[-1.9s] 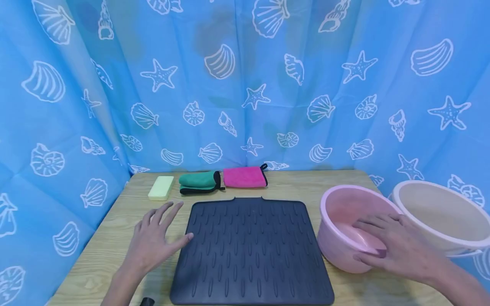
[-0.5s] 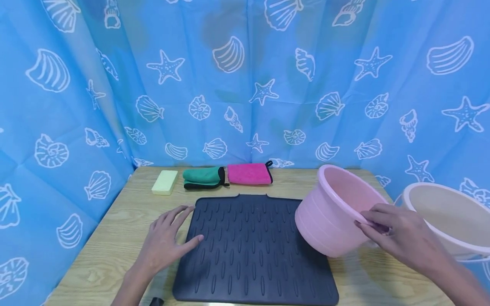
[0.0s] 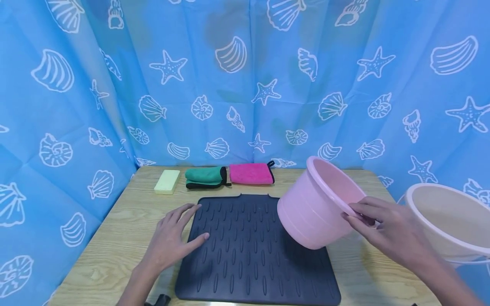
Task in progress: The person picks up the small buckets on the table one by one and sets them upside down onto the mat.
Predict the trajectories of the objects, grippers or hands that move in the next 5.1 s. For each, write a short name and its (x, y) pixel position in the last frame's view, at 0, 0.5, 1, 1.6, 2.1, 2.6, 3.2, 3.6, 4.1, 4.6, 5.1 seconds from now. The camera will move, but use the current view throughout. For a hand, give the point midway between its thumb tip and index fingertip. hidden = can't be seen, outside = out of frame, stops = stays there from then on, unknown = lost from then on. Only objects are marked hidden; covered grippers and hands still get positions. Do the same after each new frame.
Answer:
pink plastic bucket: (322, 203) (302, 200) (288, 195) (271, 194) (257, 193) (242, 192) (227, 193) (223, 192) (216, 194) (206, 198) (198, 199)
left hand: (210, 215) (216, 215) (221, 211) (222, 208) (218, 202) (211, 194) (202, 191) (197, 192) (191, 192) (180, 193) (171, 193)
right hand: (344, 214) (329, 209) (315, 205) (298, 203) (285, 203) (269, 199) (254, 200) (251, 203) (245, 208) (263, 215) (284, 227)

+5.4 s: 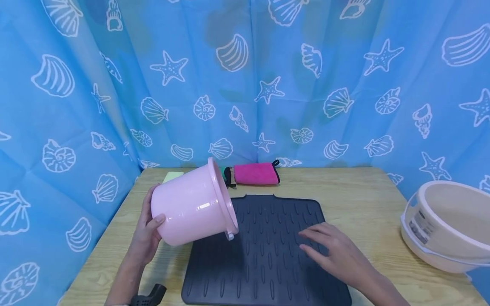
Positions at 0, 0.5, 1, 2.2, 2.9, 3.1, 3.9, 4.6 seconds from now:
pink plastic bucket: (194, 203) (184, 204) (172, 205) (160, 202) (168, 199) (171, 198) (181, 203) (191, 203)
left hand: (169, 196) (159, 194) (149, 195) (141, 185) (150, 179) (157, 177) (172, 181) (182, 179)
right hand: (301, 237) (311, 252) (317, 264) (321, 276) stops

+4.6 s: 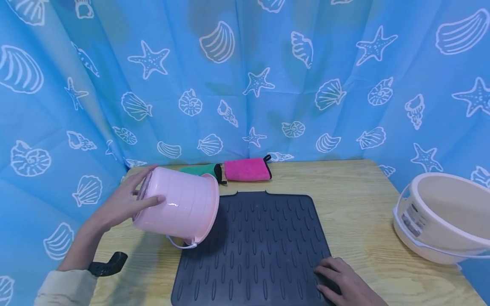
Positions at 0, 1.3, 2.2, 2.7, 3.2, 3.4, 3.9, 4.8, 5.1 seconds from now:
pink plastic bucket: (178, 205) (194, 205) (203, 204) (206, 205) (209, 205) stops
left hand: (168, 179) (194, 173) (208, 173) (215, 174) (225, 176) (228, 177) (233, 178) (236, 174) (244, 182)

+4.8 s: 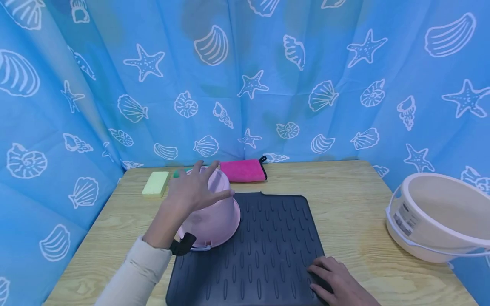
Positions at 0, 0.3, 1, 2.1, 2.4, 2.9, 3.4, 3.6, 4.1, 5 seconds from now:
left hand: (230, 175) (237, 183) (267, 249) (264, 277) stops
right hand: (308, 273) (308, 273) (308, 273) (310, 273) (319, 278) (368, 252) (416, 227) (436, 228) (466, 236) (461, 234)

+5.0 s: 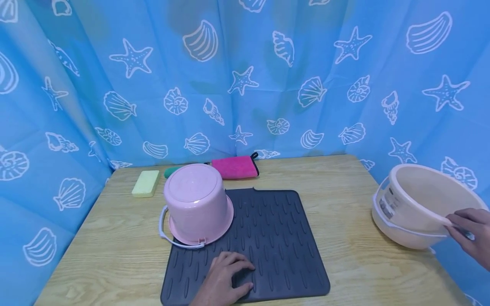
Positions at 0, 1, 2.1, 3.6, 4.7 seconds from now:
cream plastic bucket with label: (426, 207) (391, 194) (357, 189) (321, 185) (300, 180)
left hand: (258, 272) (258, 272) (257, 272) (257, 271) (255, 260)
right hand: (441, 220) (412, 210) (379, 205) (345, 197) (332, 192)

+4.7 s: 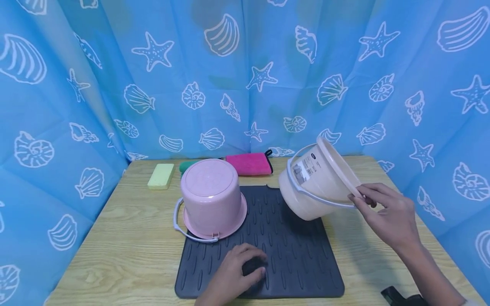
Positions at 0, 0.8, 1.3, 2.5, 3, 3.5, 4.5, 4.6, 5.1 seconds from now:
cream plastic bucket with label: (319, 180) (314, 177) (310, 177) (301, 176) (299, 177) (298, 178) (296, 183) stops
left hand: (269, 258) (275, 195) (277, 177) (277, 170) (276, 168) (277, 168) (280, 168) (282, 168) (286, 167)
right hand: (353, 194) (346, 189) (344, 188) (334, 194) (340, 211) (324, 243) (316, 268) stops

